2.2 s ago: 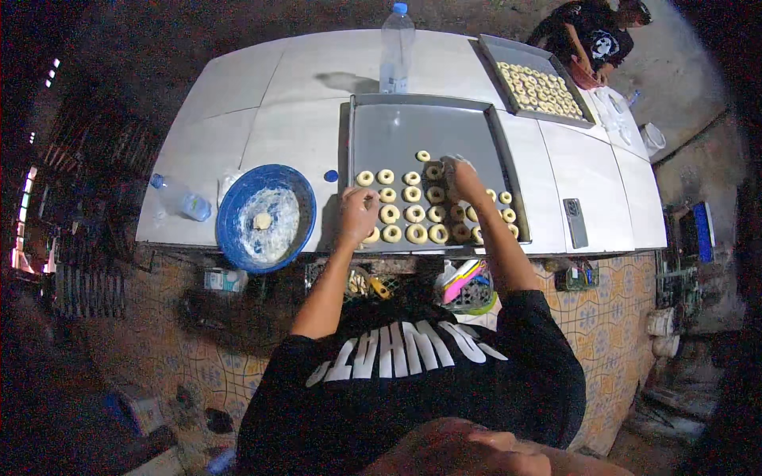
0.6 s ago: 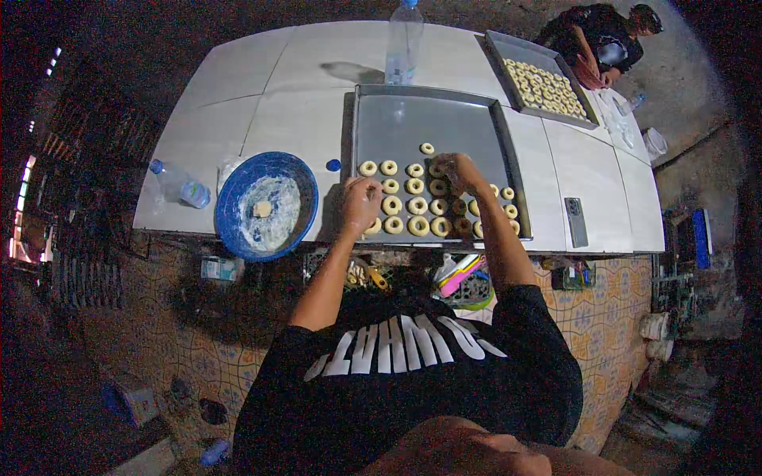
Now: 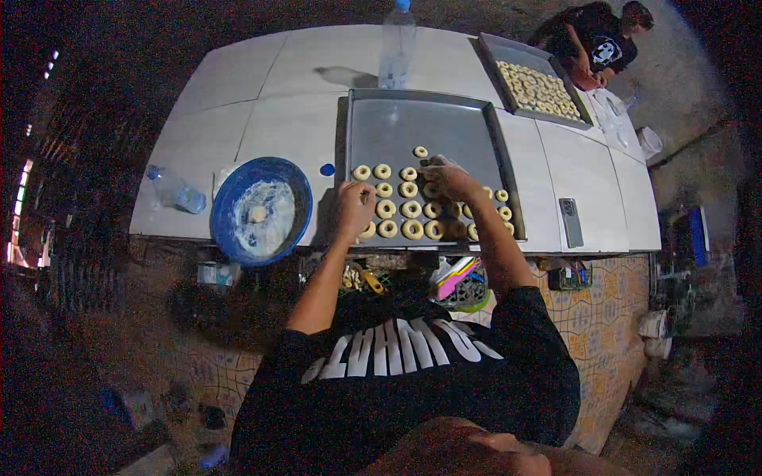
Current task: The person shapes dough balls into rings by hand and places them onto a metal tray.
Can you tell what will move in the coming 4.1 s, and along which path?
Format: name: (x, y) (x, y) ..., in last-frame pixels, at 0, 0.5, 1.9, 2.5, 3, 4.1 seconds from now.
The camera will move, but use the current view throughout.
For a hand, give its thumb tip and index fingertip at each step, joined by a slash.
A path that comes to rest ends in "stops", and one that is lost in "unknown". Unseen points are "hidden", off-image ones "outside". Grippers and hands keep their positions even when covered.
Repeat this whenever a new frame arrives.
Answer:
lump of pale dough: (257, 214) (257, 214) (253, 201) (262, 217) (222, 209) (220, 218)
left hand: (373, 195)/(371, 189) (368, 195)/(366, 195) (274, 190)/(276, 189) (269, 226)/(276, 205) (246, 213)/(250, 204) (233, 209)/(235, 206)
right hand: (437, 179)/(419, 169) (435, 180)/(416, 167) (349, 222)/(352, 209) (284, 233)/(278, 219) (246, 226)/(236, 198) (244, 230)/(246, 206)

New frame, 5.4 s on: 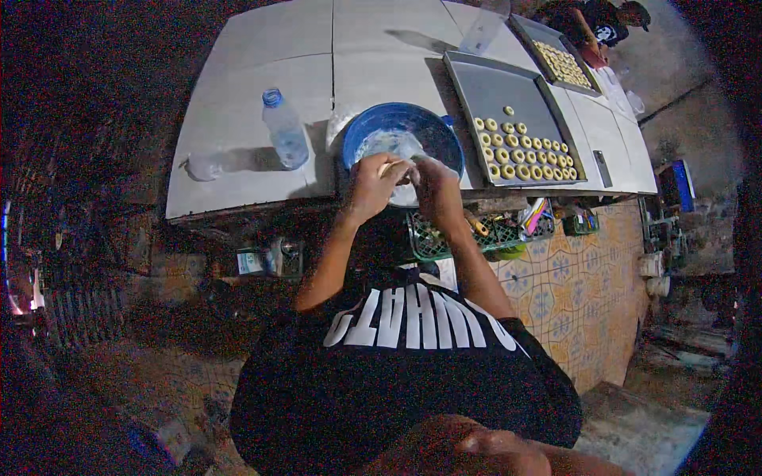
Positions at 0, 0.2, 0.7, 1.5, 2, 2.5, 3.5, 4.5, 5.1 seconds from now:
small dough piece: hidden hidden hidden (444, 179) (454, 194) (451, 177) hidden hidden hidden
left hand: (409, 166)/(407, 166) (402, 165)/(406, 166) (404, 174)/(403, 177) (406, 166)/(400, 155) (379, 167)/(379, 155) (441, 168)/(442, 150) (416, 186)/(425, 89) unknown
right hand: (413, 168)/(416, 159) (417, 163)/(406, 167) (414, 180)/(409, 167) (452, 163)/(442, 159) (458, 187)/(452, 183) (451, 170)/(434, 168) (478, 116)/(461, 54) (426, 196)/(435, 100) (496, 206)/(443, 73)

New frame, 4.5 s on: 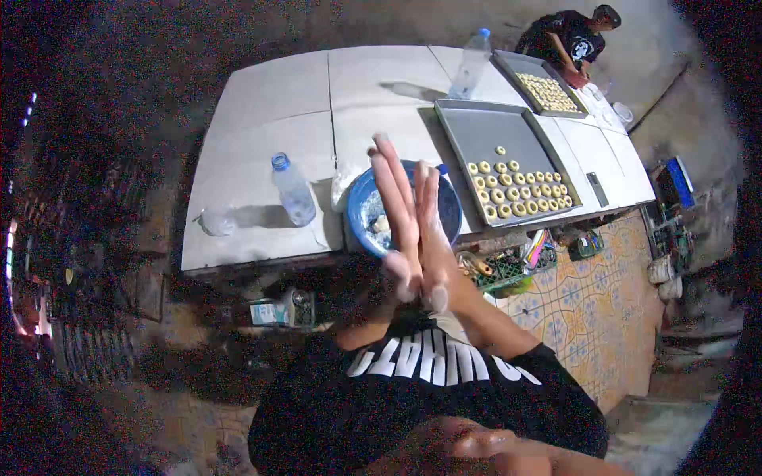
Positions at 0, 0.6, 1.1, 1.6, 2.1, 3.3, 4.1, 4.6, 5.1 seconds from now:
small dough piece: hidden hidden hidden (430, 227) (404, 222) hidden hidden hidden hidden
right hand: (420, 249)/(423, 160) (474, 254)/(427, 137) (491, 227)/(435, 142) (483, 216)/(442, 142) (410, 226)/(406, 161) (383, 205)/(395, 150) (380, 167)/(401, 96) (383, 162)/(403, 95) (407, 155)/(434, 93)

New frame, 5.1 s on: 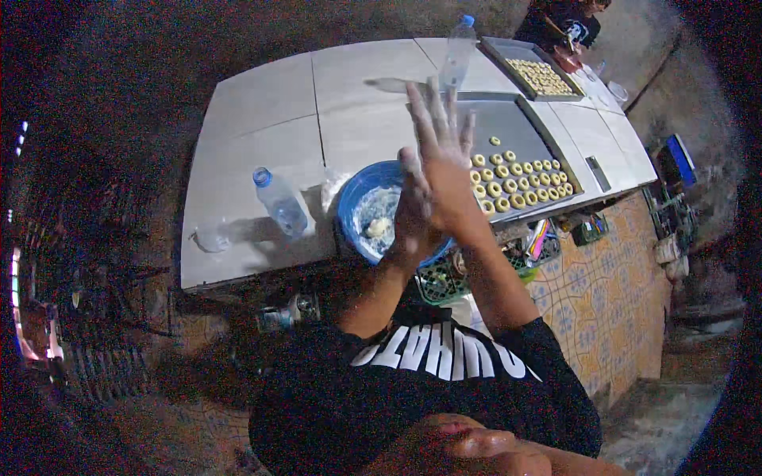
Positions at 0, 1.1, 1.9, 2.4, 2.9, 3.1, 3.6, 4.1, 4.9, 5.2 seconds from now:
small dough piece: hidden (354, 205) (337, 221) (340, 224) (349, 226) (360, 224) (363, 227) (361, 224) (353, 229) (370, 221)
left hand: (388, 169)/(424, 144) (337, 176)/(345, 145) (291, 195)/(327, 148) unknown
right hand: (384, 160)/(406, 91) (395, 194)/(378, 151) (357, 265)/(345, 230) (350, 266)/(346, 223) (362, 254)/(355, 229) (377, 240)/(369, 224) (380, 242)/(376, 211) (380, 240)/(375, 216) (362, 265)/(365, 234) (381, 245)/(376, 224)

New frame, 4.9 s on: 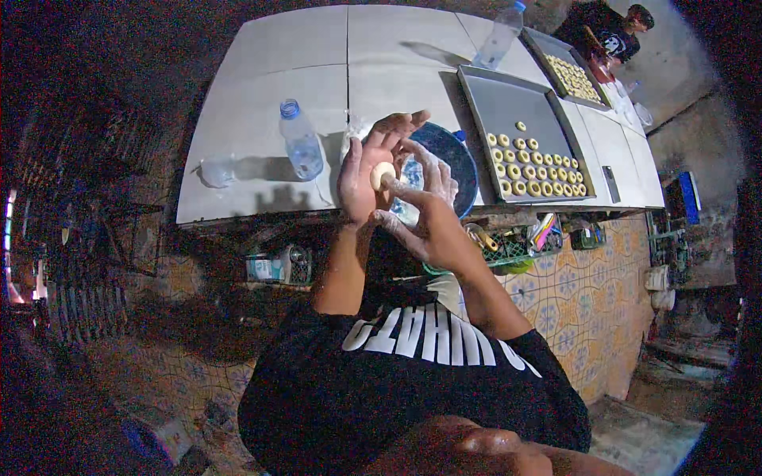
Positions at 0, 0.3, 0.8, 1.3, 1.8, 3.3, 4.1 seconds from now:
small dough piece: (382, 176) (401, 172) (390, 182) (405, 183) (420, 177) (438, 163) (444, 175)
left hand: (347, 132)/(408, 113) (357, 134)/(402, 116) (364, 139)/(410, 128) (379, 133)/(429, 129) (405, 138)/(450, 145) (432, 163)/(432, 152) (442, 173)/(441, 159)
right hand: (384, 217)/(392, 185) (406, 201)/(407, 177) (405, 209)/(399, 188) (416, 209)/(415, 187) (421, 194)/(430, 181) (441, 179)/(448, 159) (460, 182)/(455, 170)

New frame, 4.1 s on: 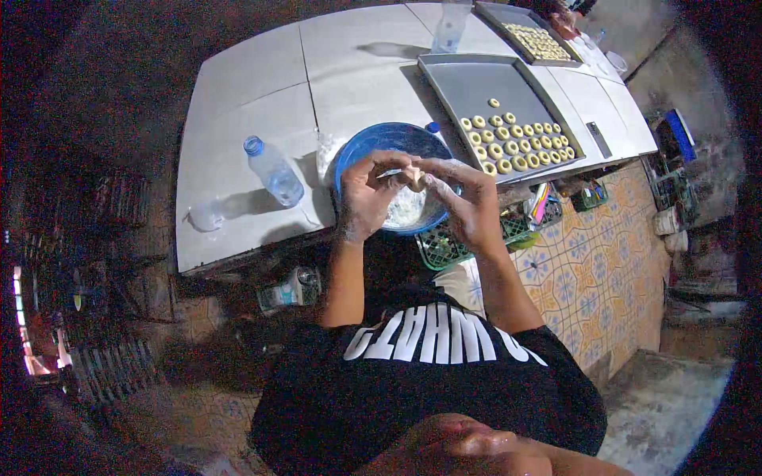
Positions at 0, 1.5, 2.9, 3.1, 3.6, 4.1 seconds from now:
small dough piece: (413, 177) (427, 174) (402, 180) (400, 185) (394, 182) (401, 169)
left hand: (411, 176)/(407, 162) (427, 170)/(421, 164) (386, 164)/(413, 136) (382, 163)/(410, 136) (376, 155)/(408, 133) (381, 145)/(412, 133)
right hand: (430, 181)/(424, 169) (429, 186)/(434, 173) (405, 213)/(409, 181) (406, 210)/(410, 182) (401, 218)/(402, 186) (402, 222)/(404, 177)

